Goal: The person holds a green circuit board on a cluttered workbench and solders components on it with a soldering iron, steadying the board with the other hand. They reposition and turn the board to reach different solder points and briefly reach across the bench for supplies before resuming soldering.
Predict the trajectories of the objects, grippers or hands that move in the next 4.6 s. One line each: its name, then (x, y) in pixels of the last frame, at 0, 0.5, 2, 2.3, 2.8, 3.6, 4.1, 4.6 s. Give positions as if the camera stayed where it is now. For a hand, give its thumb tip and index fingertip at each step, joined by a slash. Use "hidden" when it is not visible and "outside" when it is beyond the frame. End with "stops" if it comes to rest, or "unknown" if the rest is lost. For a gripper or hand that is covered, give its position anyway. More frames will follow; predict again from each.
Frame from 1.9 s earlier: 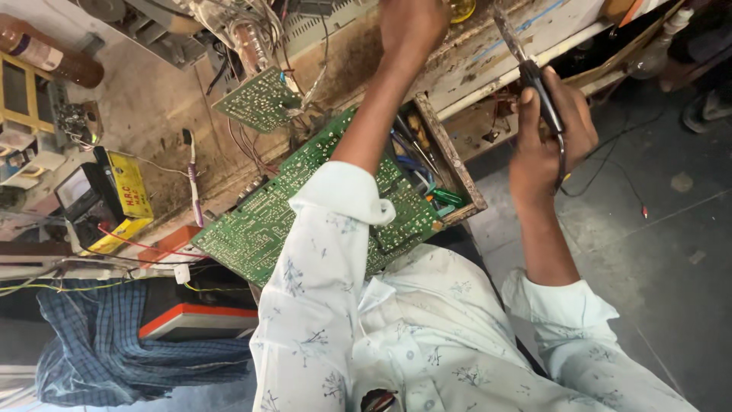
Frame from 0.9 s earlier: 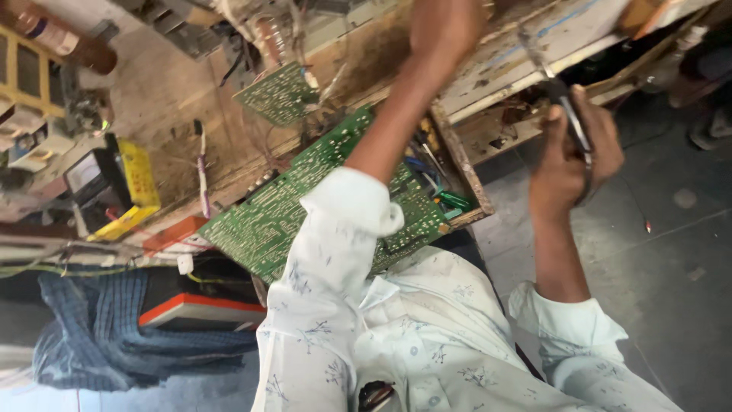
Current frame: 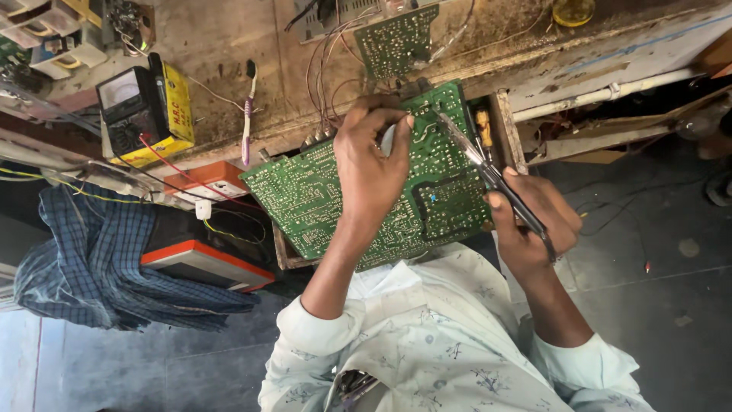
right hand: (492, 192)/(510, 171) (486, 190)/(504, 169) (489, 180)/(507, 153) (488, 180)/(506, 156) (485, 186)/(504, 161) stops

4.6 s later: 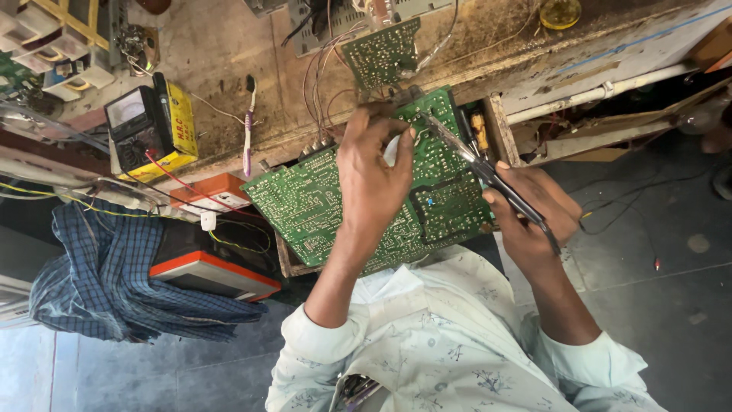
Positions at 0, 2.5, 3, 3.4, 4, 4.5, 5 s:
black-handled soldering iron: (485, 172) (644, 122) (531, 175) (490, 183) (481, 180) (477, 174) (468, 183)
left hand: (408, 135)/(404, 129) (573, 18)/(559, 12) (405, 135)/(398, 129) (401, 132)/(397, 129) stops
right hand: (487, 190)/(503, 165) (642, 131)/(668, 118) (540, 192)/(554, 166) (496, 196)/(508, 176) (484, 191)/(499, 172) (483, 190)/(496, 170) (467, 197)/(483, 182)

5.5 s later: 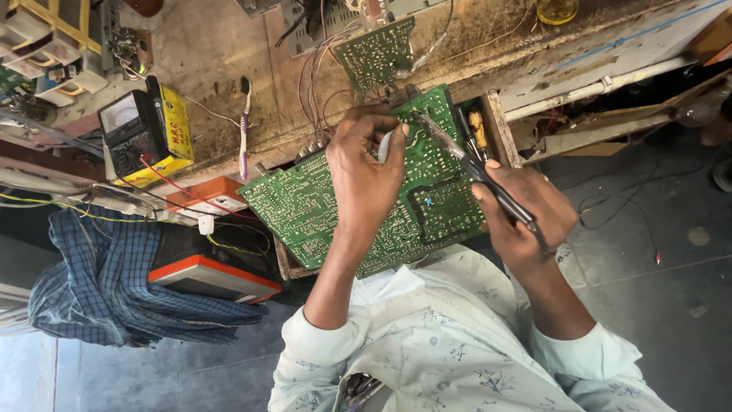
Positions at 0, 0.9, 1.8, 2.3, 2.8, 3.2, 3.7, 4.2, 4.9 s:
black-handled soldering iron: (476, 171) (482, 166) (501, 166) (518, 173) (537, 179) (554, 185) (502, 181) (480, 177) (476, 178)
small white spool of soldering wick: (384, 147) (384, 151) (375, 155) (282, 329) (282, 325) (319, 249) (386, 151) stops
left hand: (401, 129)/(392, 130) (403, 134)/(397, 131) (394, 143)/(383, 137) (277, 327)/(279, 325) (286, 315)/(281, 315) (336, 232)/(328, 228) (404, 134)/(398, 131) (398, 128)/(392, 129) (401, 129)/(393, 131)
right hand: (475, 184)/(494, 167) (489, 180)/(502, 159) (517, 181)/(528, 163) unknown

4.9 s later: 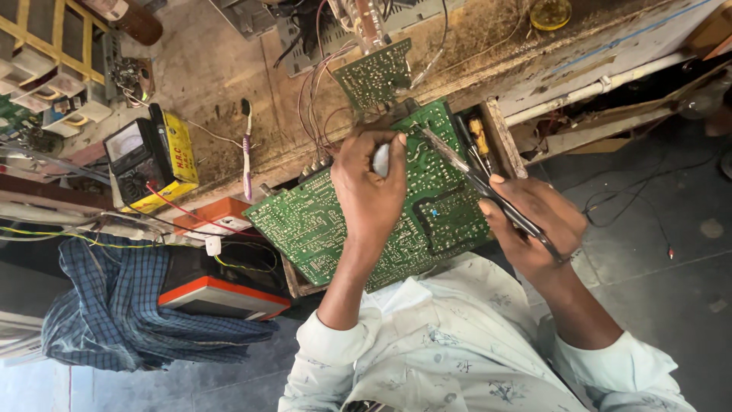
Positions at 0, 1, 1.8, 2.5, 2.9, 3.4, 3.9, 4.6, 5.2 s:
right hand: (483, 202)/(497, 179) (482, 190)/(497, 165) (482, 182)/(501, 154) (480, 197)/(497, 174) (481, 196)/(498, 174) (483, 195)/(497, 170) (487, 195)/(505, 171) (485, 195)/(500, 170) (481, 197)/(498, 177)

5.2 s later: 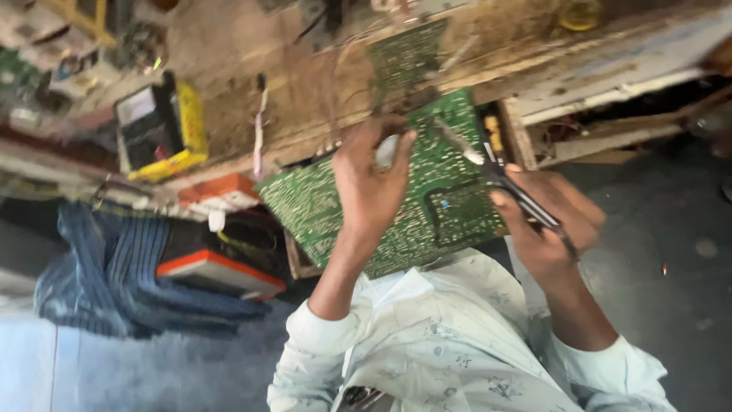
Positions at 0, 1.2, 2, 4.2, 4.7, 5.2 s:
black-handled soldering iron: (495, 175) (429, 159) (522, 186) (701, 21) (694, 8) outside
small white spool of soldering wick: (387, 151) hidden (291, 290) hidden hidden hidden
left hand: (413, 134)/(402, 121) (294, 352)/(286, 345) (306, 277)/(291, 275) unknown
right hand: (496, 190)/(515, 172) (478, 152)/(485, 137) (530, 203)/(550, 177) (710, 33)/(670, 48) (719, 7)/(694, 16) outside

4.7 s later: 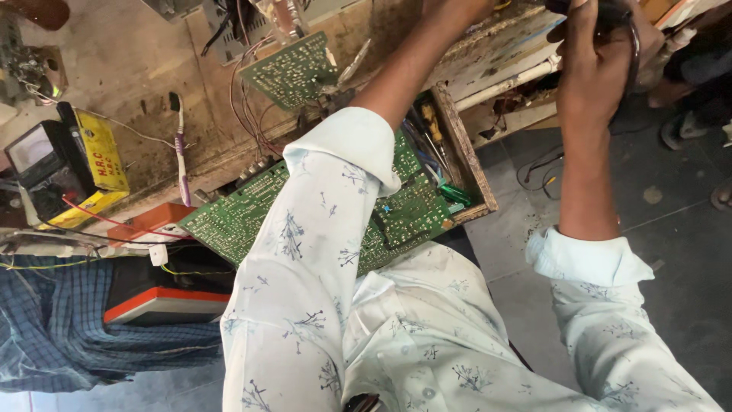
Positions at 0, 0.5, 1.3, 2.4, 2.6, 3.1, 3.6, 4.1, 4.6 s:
black-handled soldering iron: (567, 6) outside (457, 165) (437, 165) (434, 169) (432, 170) (430, 170) (419, 172) (415, 172)
right hand: (587, 5)/(571, 13) (659, 30)/(641, 19) (480, 175)/(481, 154) (454, 181)/(455, 160) (450, 185)/(451, 161) (449, 186)/(451, 164) (444, 188)/(448, 164) (429, 185)/(437, 161) (422, 183)/(433, 159)

